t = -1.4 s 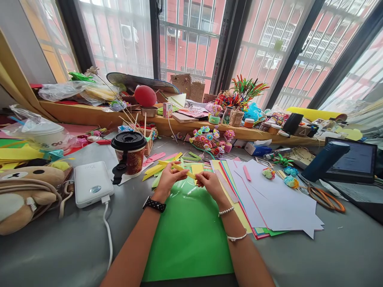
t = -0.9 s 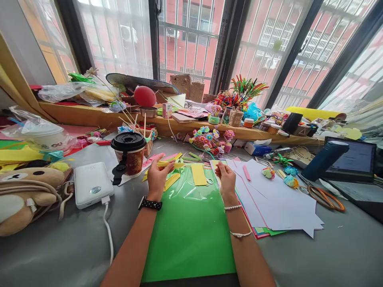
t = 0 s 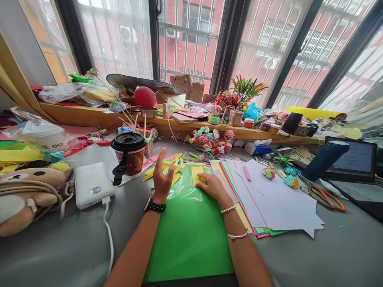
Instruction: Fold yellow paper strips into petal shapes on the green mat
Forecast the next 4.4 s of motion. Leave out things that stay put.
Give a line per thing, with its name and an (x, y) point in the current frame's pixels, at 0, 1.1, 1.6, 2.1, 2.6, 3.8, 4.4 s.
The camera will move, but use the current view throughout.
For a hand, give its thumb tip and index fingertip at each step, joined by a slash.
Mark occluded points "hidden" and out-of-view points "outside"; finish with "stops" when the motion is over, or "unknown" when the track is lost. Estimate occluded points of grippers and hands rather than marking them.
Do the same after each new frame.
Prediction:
wide yellow paper piece: (197, 175) (199, 167) (195, 171) (196, 167) (191, 170) (198, 184) (199, 185)
left hand: (173, 163)/(166, 149) (194, 175)/(190, 160) (188, 168)/(187, 168) (192, 172)/(193, 176) (188, 167)/(189, 170) (199, 178)/(200, 181) (201, 180)/(202, 182)
right hand: (196, 185)/(196, 175) (206, 172)/(202, 167) (201, 171)/(199, 171) (202, 170)/(200, 162) (199, 179)/(191, 166) (200, 172)/(197, 174) (200, 171)/(198, 174)

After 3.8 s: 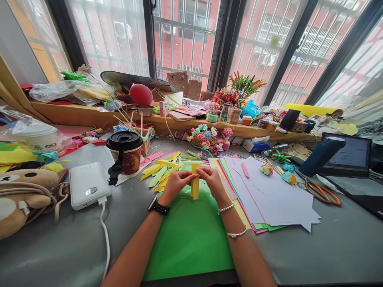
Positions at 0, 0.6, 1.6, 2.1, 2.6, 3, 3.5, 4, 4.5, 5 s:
wide yellow paper piece: (195, 183) (197, 184) (190, 174) (191, 174) (191, 173) (191, 174) (197, 183) (195, 183) (191, 177) (187, 174)
left hand: (197, 176)/(198, 179) (199, 178)/(200, 180) (191, 170)/(191, 172) (192, 170)/(191, 172) (192, 170)/(192, 171) (192, 171)/(191, 173) (198, 179)/(197, 181) (192, 171)/(190, 173) (189, 168)/(187, 171) (192, 170)/(191, 171)
right hand: (198, 170)/(195, 172) (198, 170)/(196, 172) (191, 177)/(190, 180) (191, 177)/(192, 181) (191, 177)/(194, 181) (191, 177)/(195, 183) (198, 170)/(198, 173) (195, 172)/(194, 175) (192, 176)/(192, 179) (193, 175)/(193, 177)

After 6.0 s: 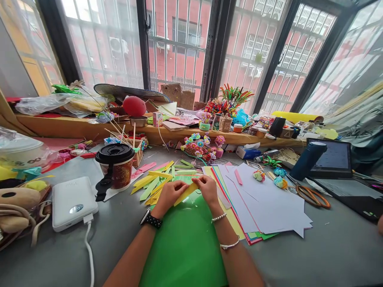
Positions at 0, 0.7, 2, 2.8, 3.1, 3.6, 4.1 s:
left hand: (189, 186)/(189, 191) (188, 191)/(179, 198) (188, 189)/(180, 197) (185, 185)/(185, 187) (184, 185)/(185, 187) (182, 184)/(182, 187) (182, 184)/(181, 186)

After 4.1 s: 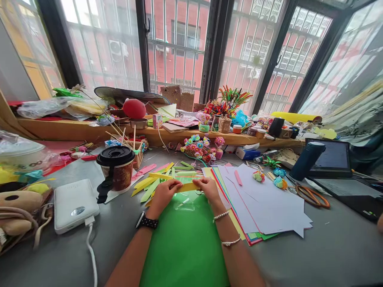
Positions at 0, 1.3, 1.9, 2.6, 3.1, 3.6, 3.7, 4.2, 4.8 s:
wide yellow paper piece: (187, 187) (183, 183) (179, 181) (181, 183) (181, 183) (186, 193) (186, 193) (182, 197) (182, 197)
small patterned ruler: hidden hidden hidden (222, 197) (213, 184) (195, 190) (196, 190) (199, 186) (211, 170)
left hand: (182, 185)/(182, 187) (184, 187)/(182, 183) (179, 183)/(178, 179) (178, 186)/(180, 178) (179, 186)/(180, 186) (186, 189)/(186, 192) (185, 188)/(186, 192) (180, 188)/(178, 196) (180, 188)/(178, 193)
right hand: (193, 180)/(195, 185) (206, 175)/(206, 178) (204, 187)/(201, 183) (218, 186)/(219, 184) (211, 179)/(212, 174) (192, 183)/(191, 187) (192, 184)/(192, 188) (195, 183)/(197, 175) (204, 175)/(205, 175)

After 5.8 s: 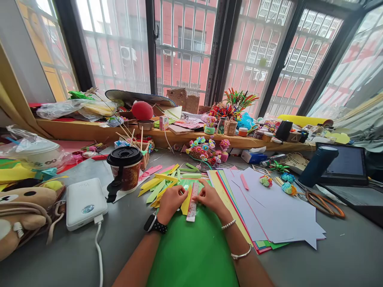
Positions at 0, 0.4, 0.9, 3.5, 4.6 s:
small patterned ruler: (193, 203) (191, 205) (190, 206) (188, 216) hidden
right hand: (193, 198)/(196, 181) (188, 210)/(190, 188) (188, 209)/(190, 189) (192, 210)/(191, 193) (194, 210)/(191, 196)

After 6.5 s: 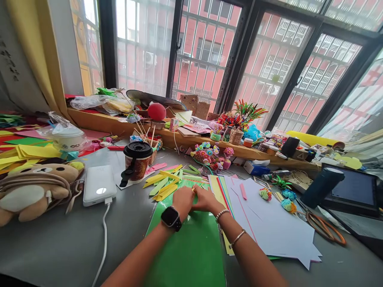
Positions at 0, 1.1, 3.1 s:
wide yellow paper piece: hidden (186, 194) (185, 183)
right hand: (189, 209)/(192, 189) (194, 204)/(204, 183) (208, 196)/(208, 192)

